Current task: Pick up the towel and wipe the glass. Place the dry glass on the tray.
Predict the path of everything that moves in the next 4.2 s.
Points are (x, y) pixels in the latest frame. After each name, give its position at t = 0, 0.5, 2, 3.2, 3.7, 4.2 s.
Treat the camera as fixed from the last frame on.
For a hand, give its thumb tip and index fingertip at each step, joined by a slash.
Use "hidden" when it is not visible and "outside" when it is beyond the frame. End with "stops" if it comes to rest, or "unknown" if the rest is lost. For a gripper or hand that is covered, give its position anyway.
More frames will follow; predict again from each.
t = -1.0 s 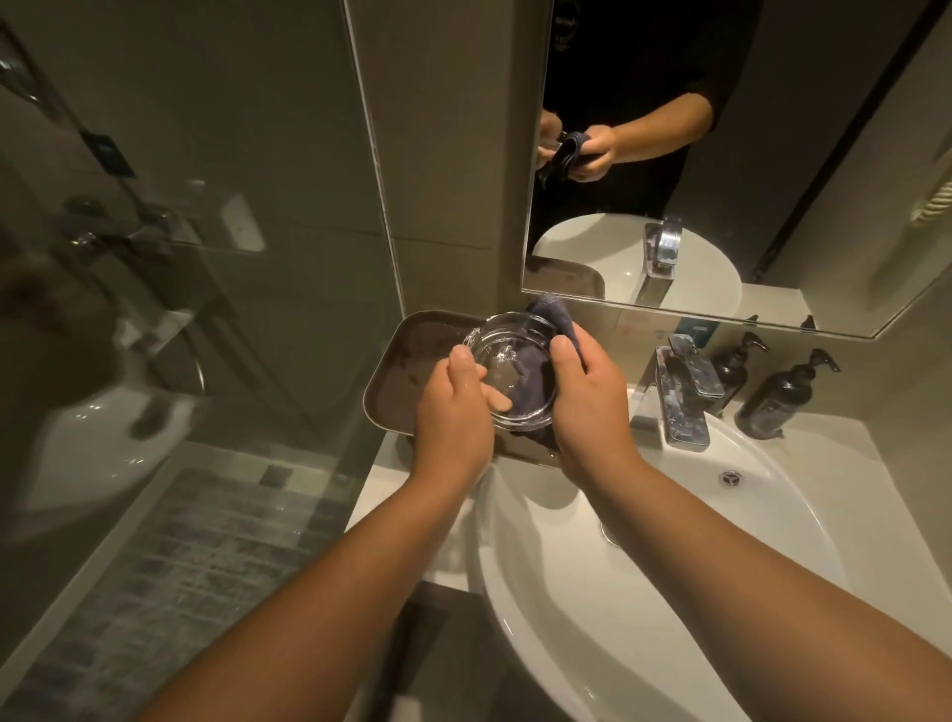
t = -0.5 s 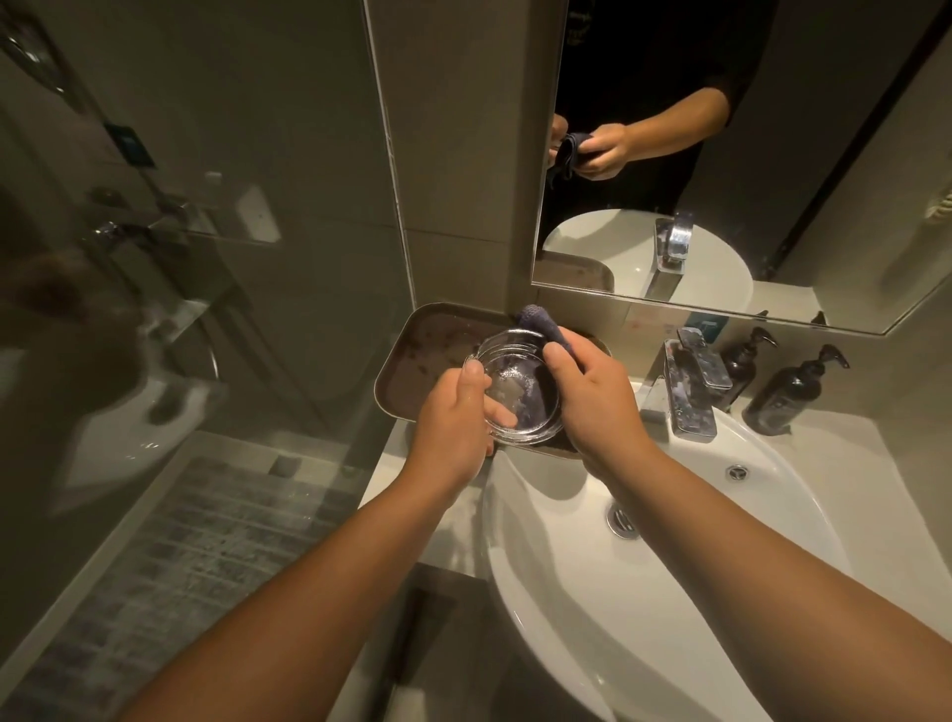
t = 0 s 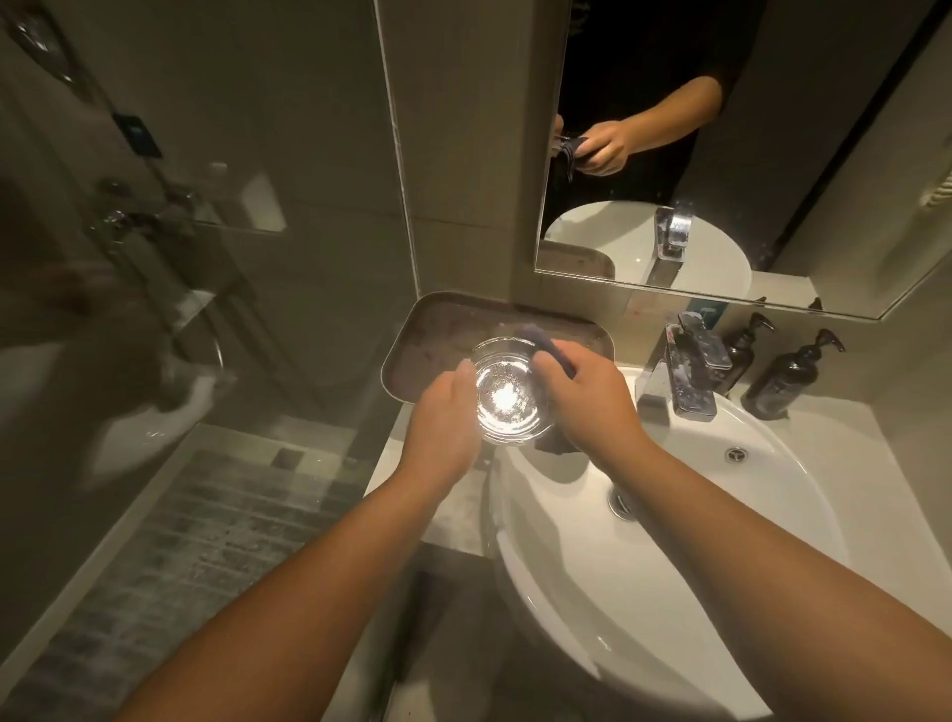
round clear glass dish: (509, 390) (440, 459) (413, 484) hidden (413, 491) (413, 491)
dark purple towel: (553, 372) (485, 454) (458, 471) (524, 494) (696, 595) outside
left hand: (465, 359)/(486, 392) (417, 443)/(414, 469) (376, 490)/(370, 479) (466, 479)/(471, 474) (654, 627)/(660, 601) outside
right hand: (540, 353)/(525, 354) (464, 429)/(475, 436) (446, 464)/(451, 460) (505, 503)/(501, 482) (775, 634)/(777, 647) outside

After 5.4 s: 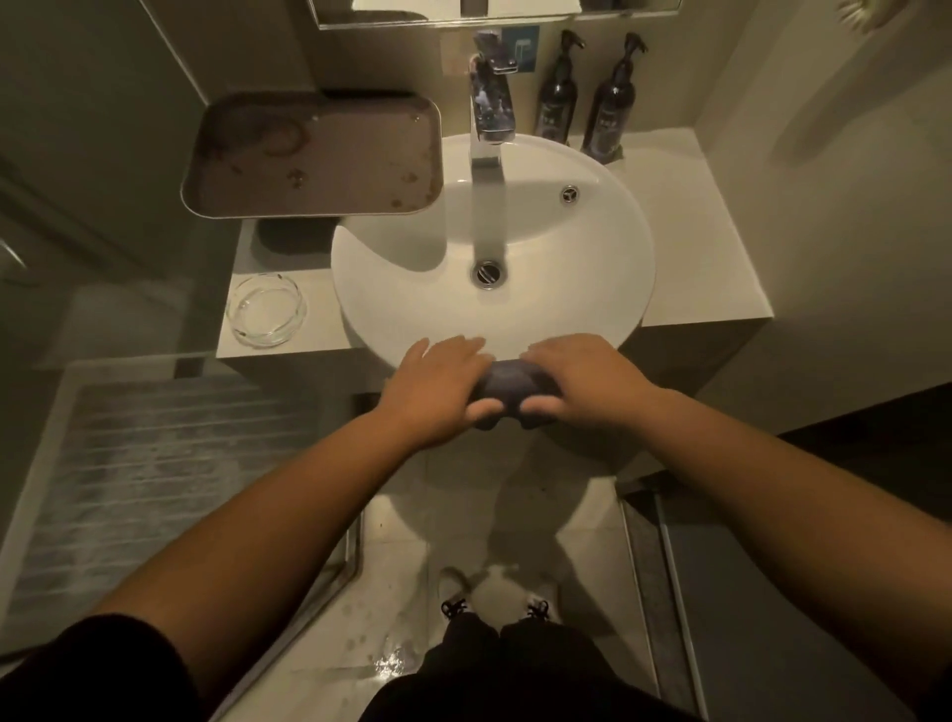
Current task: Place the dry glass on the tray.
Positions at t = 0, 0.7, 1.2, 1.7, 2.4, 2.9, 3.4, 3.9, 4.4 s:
round clear glass dish: (266, 311) (266, 311) (266, 311) (266, 311) (263, 311) (270, 313) (226, 259) (227, 143) (266, 122)
left hand: (501, 399)/(491, 358) (449, 406)/(417, 326) (387, 370)/(334, 294) (299, 345)/(231, 294) (260, 337)/(196, 301) (269, 337)/(219, 295) (228, 292)/(163, 232) (223, 183)/(155, 100) (262, 146)/(213, 80)
right hand: (517, 402)/(526, 370) (500, 393)/(508, 326) (410, 366)/(422, 295) (331, 323)/(322, 256) (289, 322)/(268, 276) (293, 319)/(256, 268) (243, 276)/(205, 212) (250, 174)/(220, 92) (283, 141)/(258, 78)

